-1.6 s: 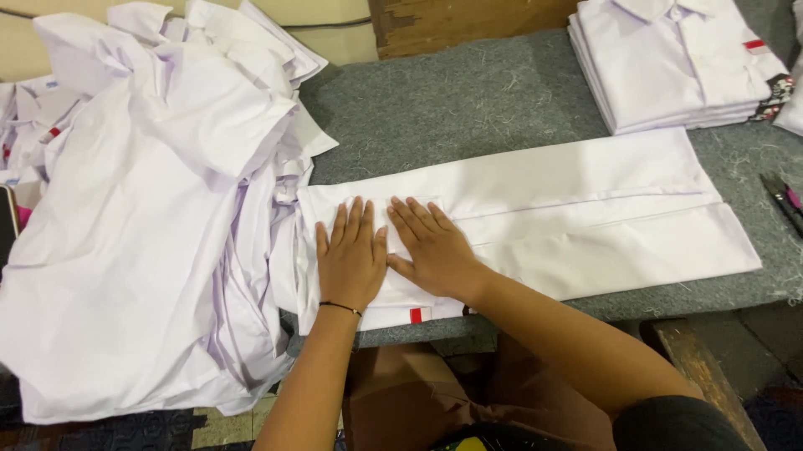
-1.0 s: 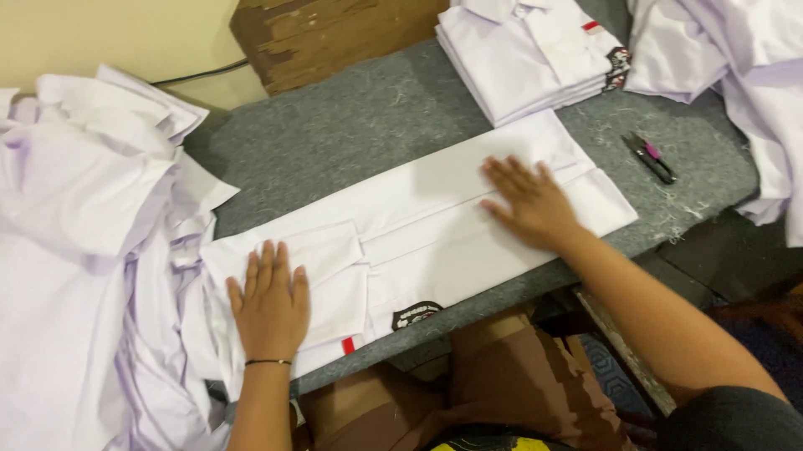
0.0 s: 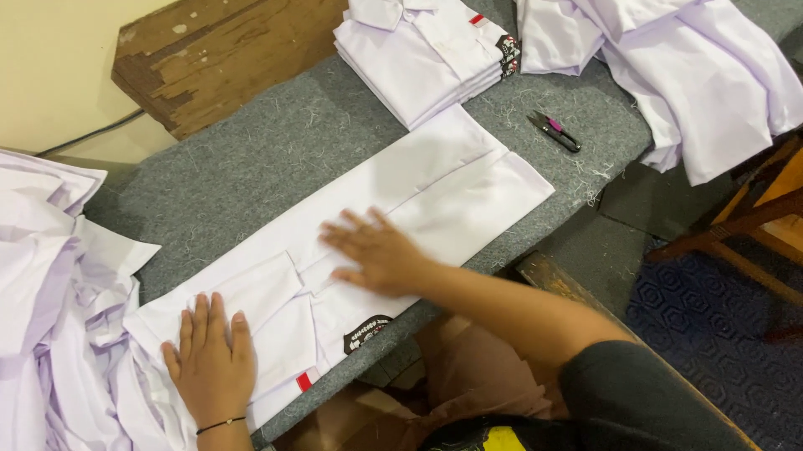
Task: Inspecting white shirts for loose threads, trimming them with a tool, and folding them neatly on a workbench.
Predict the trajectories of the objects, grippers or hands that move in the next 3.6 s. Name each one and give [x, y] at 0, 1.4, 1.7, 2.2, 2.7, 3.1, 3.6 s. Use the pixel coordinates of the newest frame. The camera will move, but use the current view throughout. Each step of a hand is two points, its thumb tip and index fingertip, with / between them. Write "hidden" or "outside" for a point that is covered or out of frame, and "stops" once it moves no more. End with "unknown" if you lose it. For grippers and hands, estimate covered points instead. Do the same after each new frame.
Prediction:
left hand: [237, 320]/[215, 296] [310, 312]/[288, 279] [310, 313]/[288, 280] [310, 310]/[289, 282] [307, 310]/[288, 279] stops
right hand: [335, 276]/[320, 237] [412, 233]/[403, 193] [479, 180]/[481, 135] [289, 285]/[276, 249] [379, 194]/[372, 162] [442, 154]/[444, 124] [330, 295]/[315, 253]

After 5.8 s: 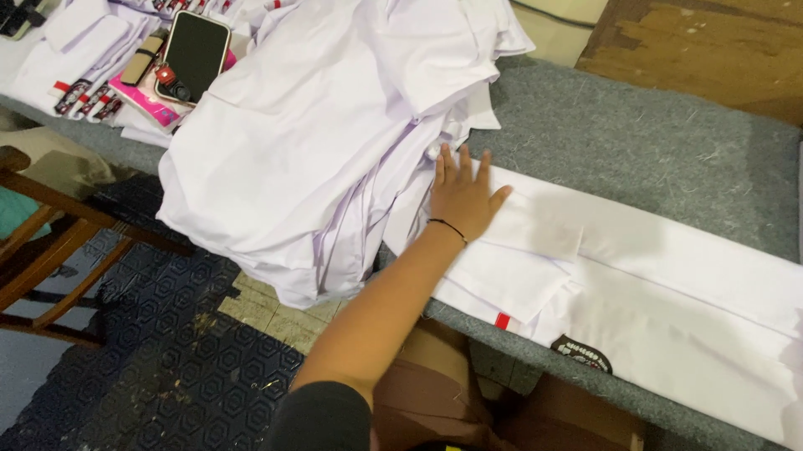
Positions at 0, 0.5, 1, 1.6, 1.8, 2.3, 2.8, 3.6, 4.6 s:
left hand: [511, 186]/[486, 151] [566, 291]/[555, 243] [499, 268]/[501, 228] stops

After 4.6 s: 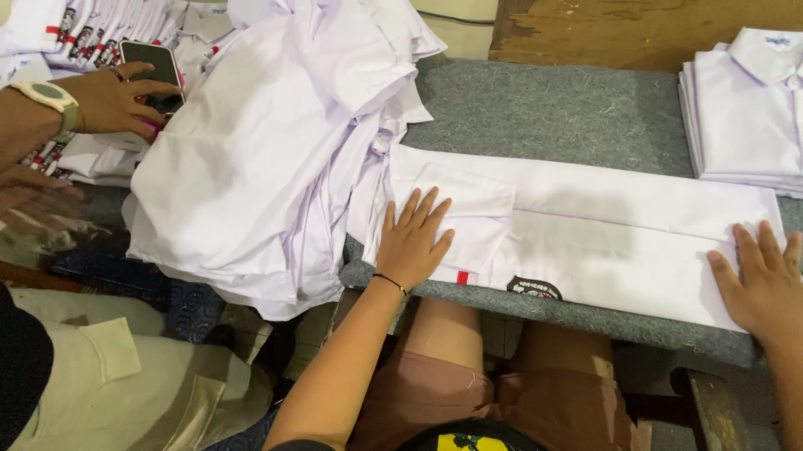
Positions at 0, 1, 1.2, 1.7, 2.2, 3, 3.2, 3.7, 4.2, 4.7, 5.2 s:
right hand: [715, 259]/[740, 228] [665, 252]/[685, 217] [613, 250]/[626, 213] [611, 254]/[620, 217] [681, 254]/[702, 220] [576, 263]/[582, 219] [578, 265]/[584, 220] [683, 264]/[699, 229] [602, 266]/[626, 217] [575, 257]/[581, 212] [719, 270]/[743, 229]

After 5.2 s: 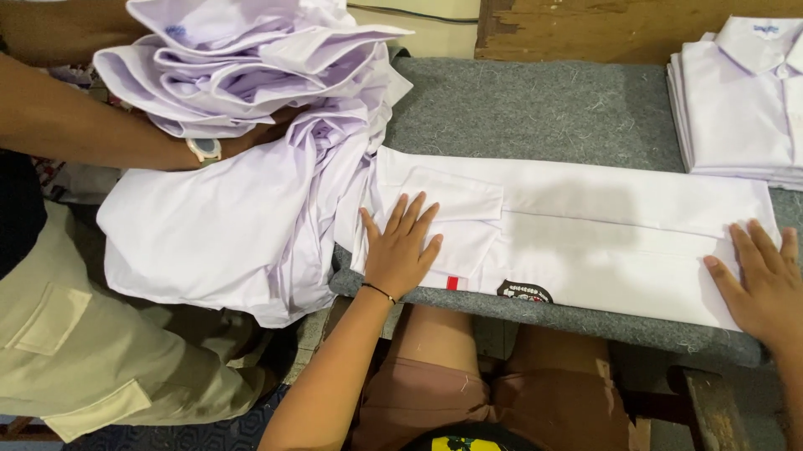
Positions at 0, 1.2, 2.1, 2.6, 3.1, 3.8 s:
left hand: [440, 236]/[436, 207] [418, 231]/[418, 208] stops
right hand: [711, 267]/[735, 225] [666, 250]/[685, 216] [644, 262]/[654, 227] [485, 261]/[491, 217] [551, 262]/[552, 221] [585, 271]/[581, 231]

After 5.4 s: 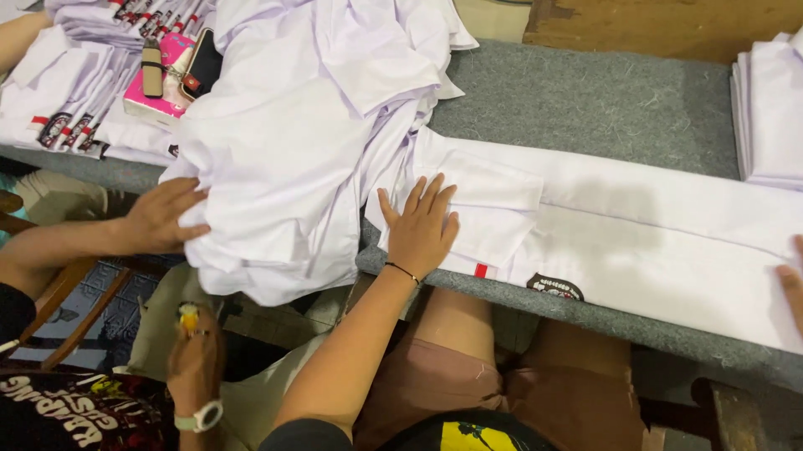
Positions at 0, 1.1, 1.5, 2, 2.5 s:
left hand: [454, 214]/[454, 190] [459, 213]/[457, 186] [480, 220]/[478, 187] [530, 225]/[524, 188] [530, 225]/[525, 184]
right hand: [747, 262]/[767, 235] [791, 225]/outside [576, 185]/[574, 185] [545, 169]/[539, 175] [592, 113]/[591, 121]

